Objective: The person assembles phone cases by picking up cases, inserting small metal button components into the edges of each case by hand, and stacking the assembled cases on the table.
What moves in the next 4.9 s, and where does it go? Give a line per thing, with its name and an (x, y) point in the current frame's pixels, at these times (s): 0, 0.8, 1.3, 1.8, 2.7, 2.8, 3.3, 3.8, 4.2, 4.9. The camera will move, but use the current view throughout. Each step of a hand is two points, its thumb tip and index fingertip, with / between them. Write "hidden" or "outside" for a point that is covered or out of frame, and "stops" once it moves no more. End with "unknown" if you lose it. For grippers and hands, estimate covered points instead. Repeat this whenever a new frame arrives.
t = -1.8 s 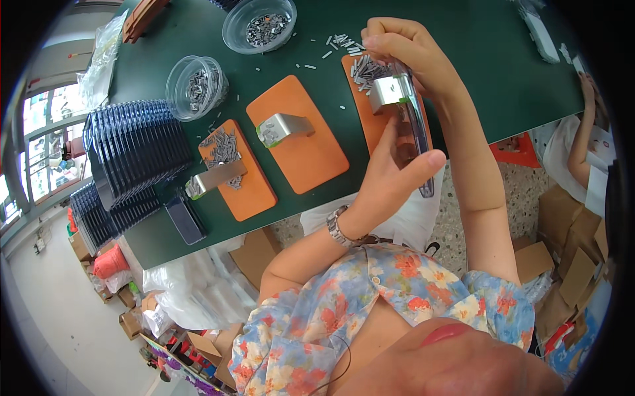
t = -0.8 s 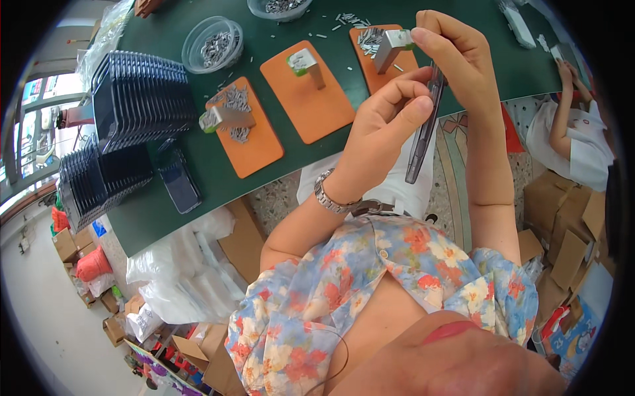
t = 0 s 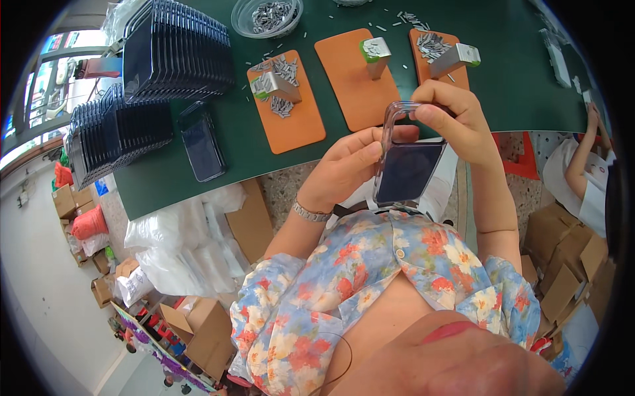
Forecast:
clear dark-tinted phone case: (407, 158) (333, 99) (334, 99) (341, 103) (340, 109) (343, 108) (349, 112) (369, 88) (372, 84) (329, 91)
left hand: (378, 142)/(405, 133) (364, 134)/(317, 90) (361, 126)/(321, 89) (364, 133)/(329, 92) (360, 137)/(329, 96) (362, 137)/(331, 96) (369, 143)/(336, 99) (384, 109)/(356, 80) (385, 94)/(363, 72) (369, 135)/(330, 76)
right hand: (418, 110)/(414, 115) (390, 38)/(365, 27) (390, 47)/(381, 39) (391, 35)/(388, 33) (351, 38)/(362, 37) (351, 37)/(363, 36) (358, 45)/(367, 46) (353, 16)/(340, 20) (342, 20)/(326, 29) outside

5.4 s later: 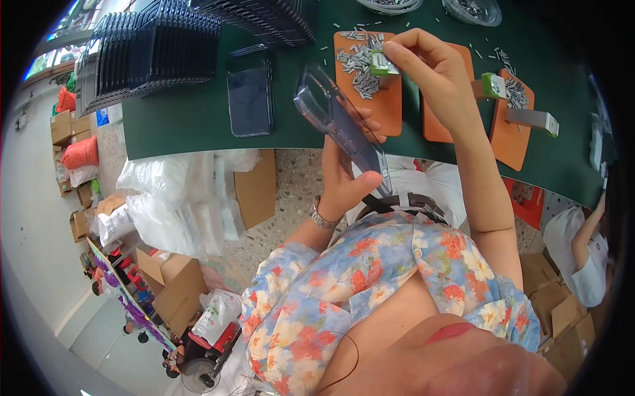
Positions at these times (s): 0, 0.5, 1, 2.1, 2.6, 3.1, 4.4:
clear dark-tinted phone case: (344, 131) (337, 106) (350, 89) (365, 79) (371, 85) (349, 80) (343, 81)
left hand: (380, 180)/(345, 100) (364, 149)/(341, 91) (369, 125)/(333, 67) (379, 101)/(363, 71) (384, 105)/(365, 74) (377, 115)/(342, 57) (375, 124)/(344, 64)
right hand: (395, 47)/(387, 49) (369, 45)/(365, 45) (363, 48)/(368, 47) (368, 22)/(381, 36) (377, 27)/(398, 45) (409, 32)/(414, 27) (402, 35)/(403, 31)

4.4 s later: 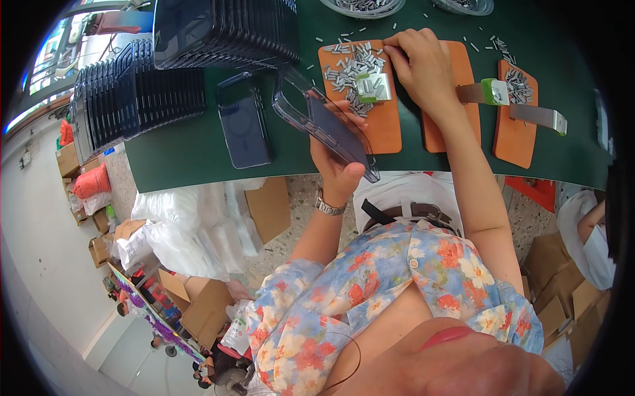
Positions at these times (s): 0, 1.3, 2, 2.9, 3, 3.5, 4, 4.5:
clear dark-tinted phone case: (326, 125) (310, 131) (312, 136) (353, 107) (353, 106) (358, 108) (339, 99) (336, 113)
left hand: (362, 176)/(327, 98) (342, 179)/(317, 107) (344, 181)/(314, 110) (369, 136)/(347, 91) (369, 136)/(347, 92) (361, 127)/(364, 106) (359, 129)/(342, 92) (355, 138)/(334, 99)
right hand: (388, 48)/(389, 42) (401, 60)/(395, 63) (343, 92)/(350, 92) (490, 339)/(490, 356) (498, 341)/(487, 358) (418, 73)/(407, 77) (334, 53)/(348, 69) (341, 55)/(355, 79)

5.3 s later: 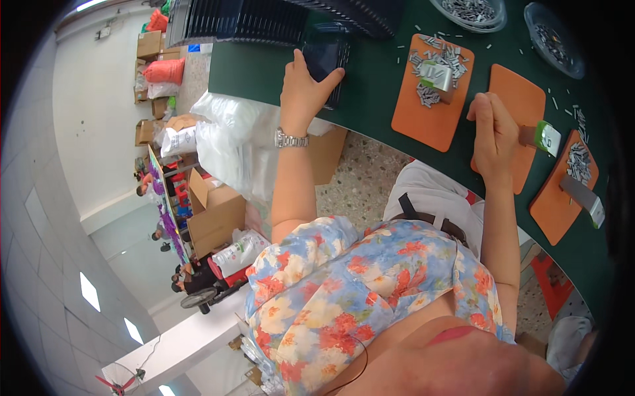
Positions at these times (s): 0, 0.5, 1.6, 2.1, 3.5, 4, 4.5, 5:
clear dark-tinted phone case: (323, 65) (323, 66) (247, 80) (319, 64) (323, 77) stops
clear dark-tinted phone case: hidden hidden hidden hidden (295, 63) (362, 90) (375, 87) (408, 89)
left hand: (342, 76)/(294, 53) (355, 84)/(299, 55) (287, 110)/(217, 86) (349, 80)/(288, 55) (313, 58)/outside (367, 125)/(353, 67) (378, 122)/(369, 66) (408, 122)/(401, 68)

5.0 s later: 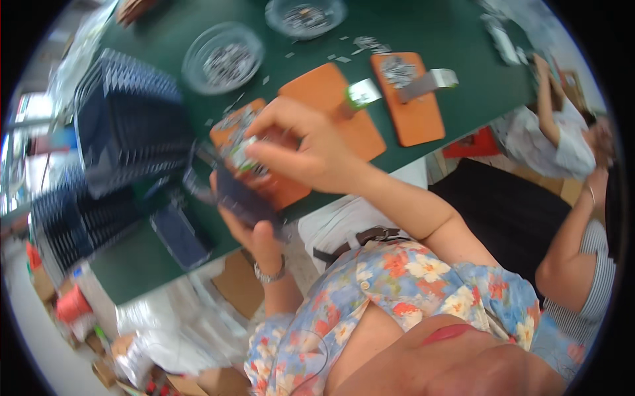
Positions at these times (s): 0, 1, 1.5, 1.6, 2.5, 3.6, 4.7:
clear dark-tinted phone case: (238, 193) (267, 188) (211, 222) (210, 223) (228, 200) (224, 185) (223, 221)
left hand: (265, 226)/(218, 176) (298, 214)/(257, 161) (239, 254)/(190, 201) (238, 252)/(189, 202) (238, 214)/(228, 174) (256, 211)/(199, 169) (258, 248)/(194, 199)
right hand: (255, 153)/(254, 140) (291, 129)/(294, 125) (195, 228)/(200, 210) (194, 221)/(205, 203) (192, 151)/(213, 150) (244, 99)/(243, 91) (217, 180)/(235, 168)

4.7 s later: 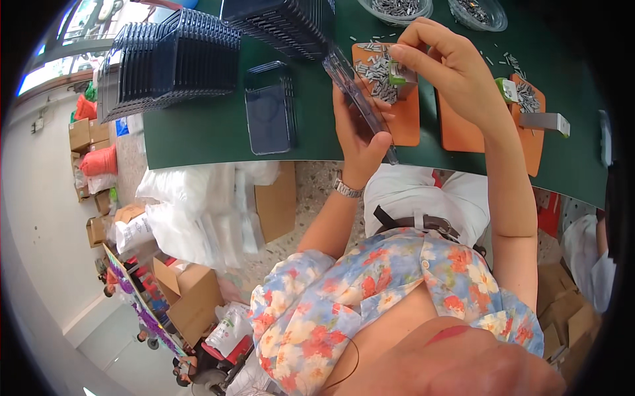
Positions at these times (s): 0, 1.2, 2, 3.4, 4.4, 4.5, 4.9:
clear dark-tinted phone case: (359, 101) (390, 82) (494, 163) (484, 123) (513, 125) (513, 120) (516, 126)
left hand: (386, 137)/(334, 73) (399, 91)/(382, 69) (496, 200)/(462, 127) (501, 151)/(479, 99) (525, 135)/(494, 99) (525, 133)/(496, 95) (539, 151)/(510, 101)
right hand: (398, 52)/(411, 58) (388, 36)/(402, 47) (520, 186)/(517, 174) (525, 84)/(528, 89) (521, 70)/(530, 85) (521, 66)/(532, 84) (564, 114)/(568, 115)

